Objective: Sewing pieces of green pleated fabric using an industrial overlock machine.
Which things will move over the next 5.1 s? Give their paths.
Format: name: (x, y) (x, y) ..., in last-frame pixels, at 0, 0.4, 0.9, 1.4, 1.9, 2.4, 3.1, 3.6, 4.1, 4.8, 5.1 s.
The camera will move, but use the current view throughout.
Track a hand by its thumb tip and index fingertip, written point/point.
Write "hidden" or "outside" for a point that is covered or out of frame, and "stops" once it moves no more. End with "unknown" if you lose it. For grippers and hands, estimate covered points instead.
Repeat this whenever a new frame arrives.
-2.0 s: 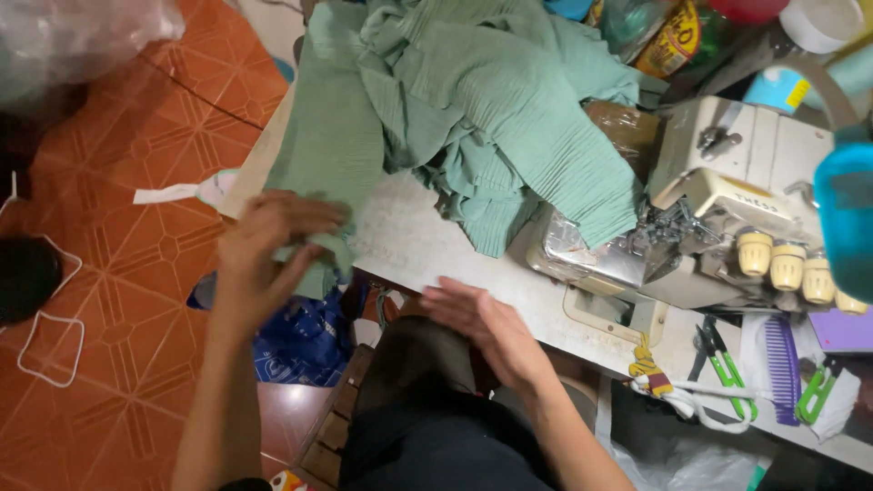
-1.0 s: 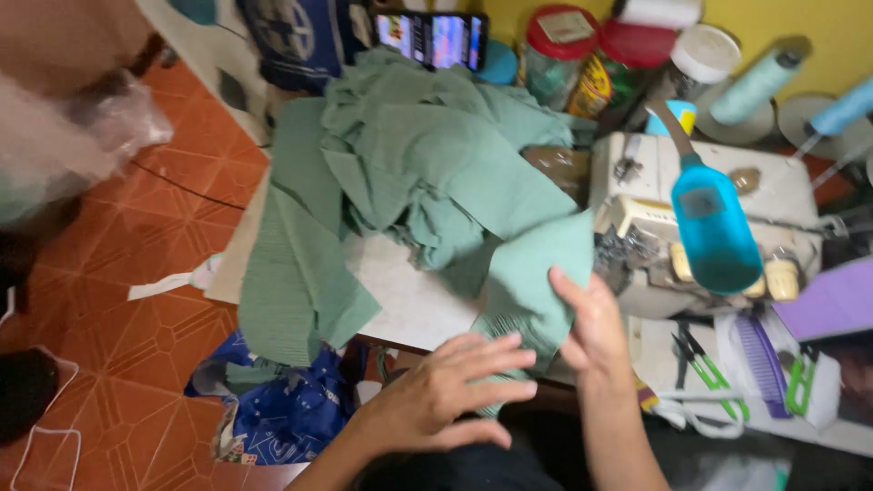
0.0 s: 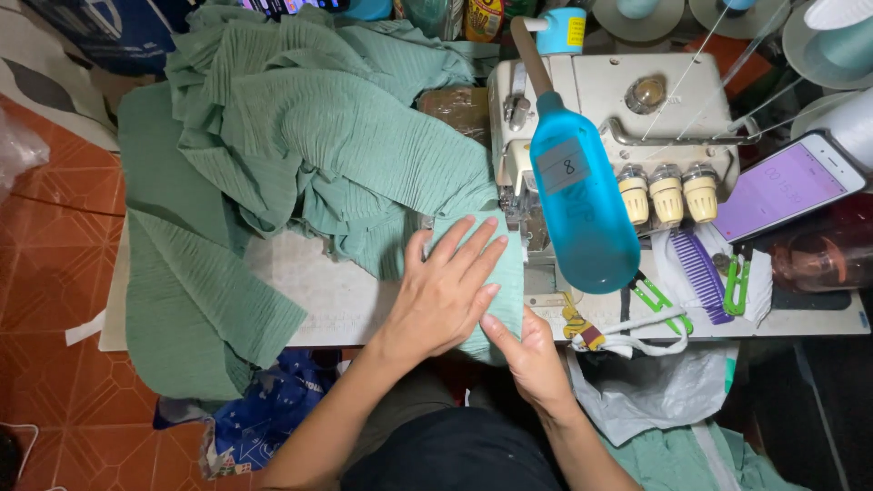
green pleated fabric strip: (480, 286) (477, 261) (469, 237) (469, 215) (438, 160) (391, 116) (404, 127) stops
green pleated fabric strip: (198, 259) (198, 259) (198, 259) (198, 259) (198, 259) (198, 259) (204, 248) (252, 216) (464, 325) (478, 308) (483, 294)
left hand: (495, 281)/(500, 237) (487, 233)/(486, 195) (468, 164)/(457, 120) (415, 85)/(403, 79) (324, 25)/(323, 27) (255, 46)/(230, 7) (300, 340)/(290, 337) (300, 353)/(303, 355) (455, 293)/(455, 293) (493, 274)/(502, 245) (490, 265)/(500, 229)
right hand: (487, 317)/(483, 283) (480, 330)/(479, 302) (478, 337)/(480, 307) (483, 340)/(519, 294) (491, 313)/(514, 269) (488, 270)/(501, 231) (428, 325)/(420, 297) (342, 379)/(346, 302) (464, 345)/(454, 322) (489, 361)/(471, 345) (486, 359)/(475, 337)

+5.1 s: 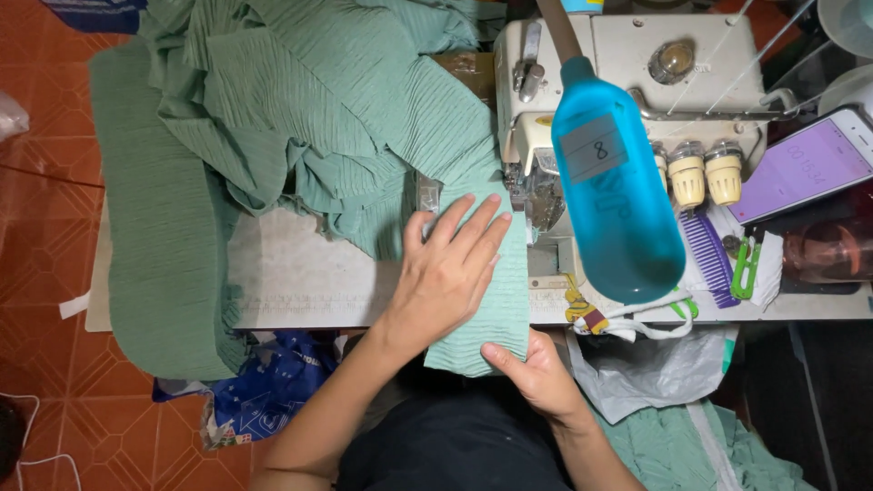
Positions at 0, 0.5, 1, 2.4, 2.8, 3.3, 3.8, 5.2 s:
green pleated fabric strip: (484, 280) (474, 244) (468, 217) (410, 82) (394, 106) stops
green pleated fabric strip: (161, 232) (161, 232) (161, 232) (161, 232) (161, 232) (158, 220) (183, 228) (481, 287)
left hand: (493, 252)/(506, 215) (488, 194)/(484, 144) (459, 113)/(444, 69) outside (217, 137)/(145, 73) (199, 354)/(185, 354) (234, 359)/(243, 337) (506, 289)/(506, 238)
right hand: (487, 347)/(475, 324) (476, 338)/(471, 317) (478, 334)/(525, 286) (497, 260)/(512, 218) (487, 285)/(502, 240) (443, 340)/(428, 324) (319, 309)/(276, 315) (481, 338)/(466, 320)

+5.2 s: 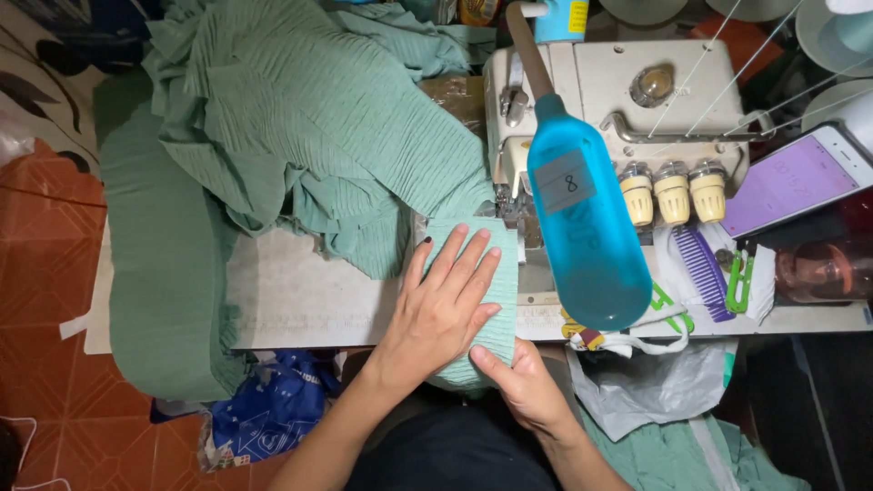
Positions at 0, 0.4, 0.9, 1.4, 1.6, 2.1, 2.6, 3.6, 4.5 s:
green pleated fabric strip: (475, 300) (471, 274) (464, 244) (464, 223) (462, 214) (442, 163) (406, 125) (441, 133) (441, 133)
green pleated fabric strip: (161, 245) (161, 245) (161, 245) (161, 245) (161, 245) (161, 245) (161, 245) (158, 251) (148, 231)
left hand: (499, 303)/(498, 253) (487, 260)/(491, 213) (477, 183)/(466, 128) (443, 96)/(428, 72) (420, 65)/(403, 59) (342, 24)/(326, 23) (290, 19)/(280, 27) (218, 379)/(193, 387) (135, 381)/(143, 368)
right hand: (477, 351)/(461, 334) (476, 347)/(469, 321) (473, 351)/(467, 331) (472, 349)/(484, 312) (475, 347)/(517, 300) (488, 307)/(510, 268) (492, 273)/(504, 232) (437, 356)/(423, 341) (196, 388)/(172, 372)

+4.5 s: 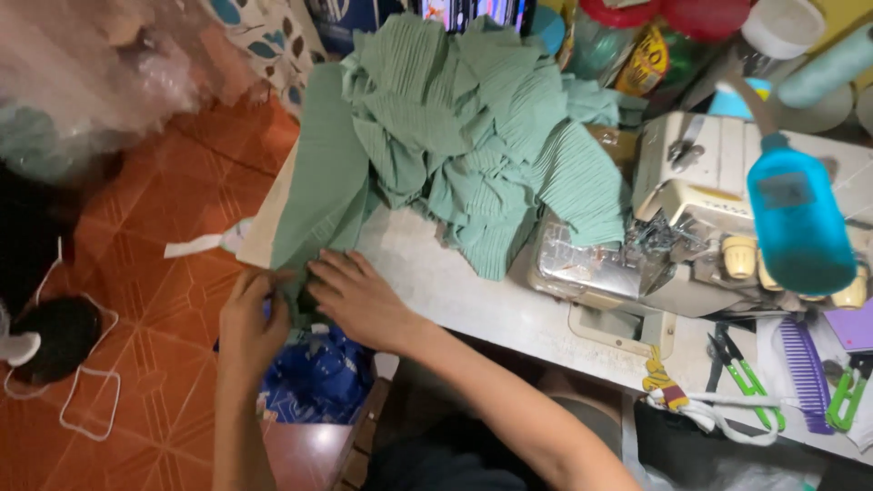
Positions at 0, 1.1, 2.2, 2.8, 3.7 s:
green pleated fabric strip: (321, 177) (548, 341) (574, 292) (575, 258) (577, 199)
left hand: (281, 284)/(288, 276) (582, 294)/(579, 276) (606, 268)/(618, 232) (599, 188)/(606, 145) (532, 64)/(529, 77)
right hand: (319, 307)/(309, 287) (521, 395)/(514, 371) (553, 385)/(545, 367) (551, 370)/(566, 342) (585, 344)/(612, 316)

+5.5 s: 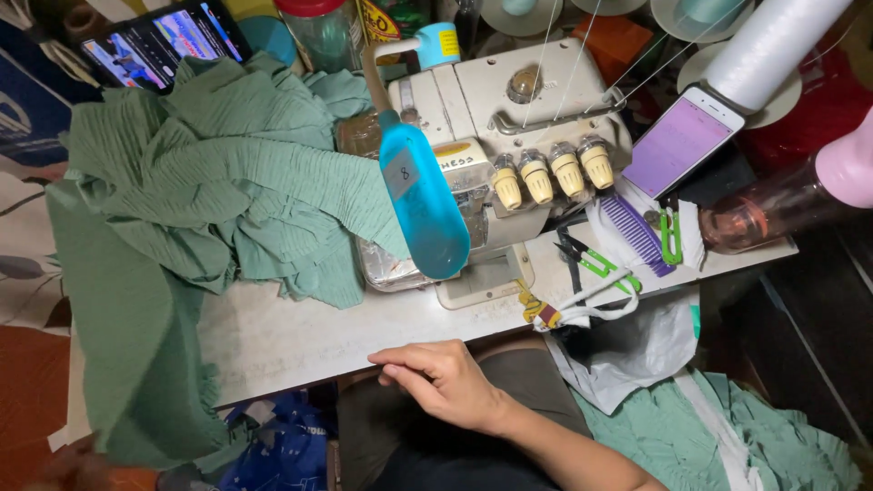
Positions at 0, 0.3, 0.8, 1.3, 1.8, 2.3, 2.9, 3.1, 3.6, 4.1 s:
green pleated fabric strip: (136, 334) (204, 294) (391, 343) (410, 315) (418, 295) (422, 293) (416, 275) (412, 264) (398, 248) (400, 246)
left hand: (93, 401)/(87, 409) (276, 388)/(285, 371) (440, 489)/outside (446, 331)/(430, 284) (432, 330)/(424, 268) (448, 296)/(433, 246) (421, 258)/(418, 210) (418, 232)/(408, 187) (423, 271)/(428, 268) (433, 286)/(428, 251)
right hand: (385, 370)/(369, 359) (363, 343)/(330, 351) (339, 265)/(304, 255) (437, 347)/(427, 325) (434, 298)/(430, 258) (440, 335)/(444, 291) (436, 340)/(444, 306) (438, 345)/(467, 296) (433, 347)/(451, 305) (433, 341)/(452, 295)

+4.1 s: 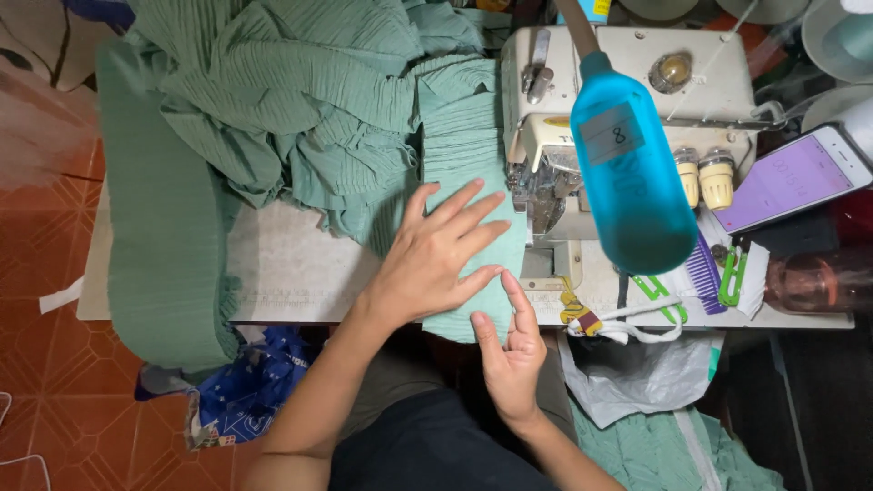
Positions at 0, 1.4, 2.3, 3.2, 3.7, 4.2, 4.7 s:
green pleated fabric strip: (471, 211) (451, 120) (439, 94) stops
green pleated fabric strip: (161, 218) (161, 218) (148, 205) (477, 247) (480, 285) (485, 264) (475, 241)
left hand: (497, 263)/(504, 225) (424, 79)/(418, 62) (141, 313)/(130, 317) (481, 253)/(478, 243) (501, 280)/(508, 235) (499, 248)/(512, 202) (502, 197)/(497, 140)
right hand: (477, 317)/(507, 276) (734, 286)/(778, 310) (797, 269)/(813, 287) (507, 237)/(468, 236) (491, 300)/(458, 302) (489, 304)/(481, 290) (480, 313)/(482, 281)

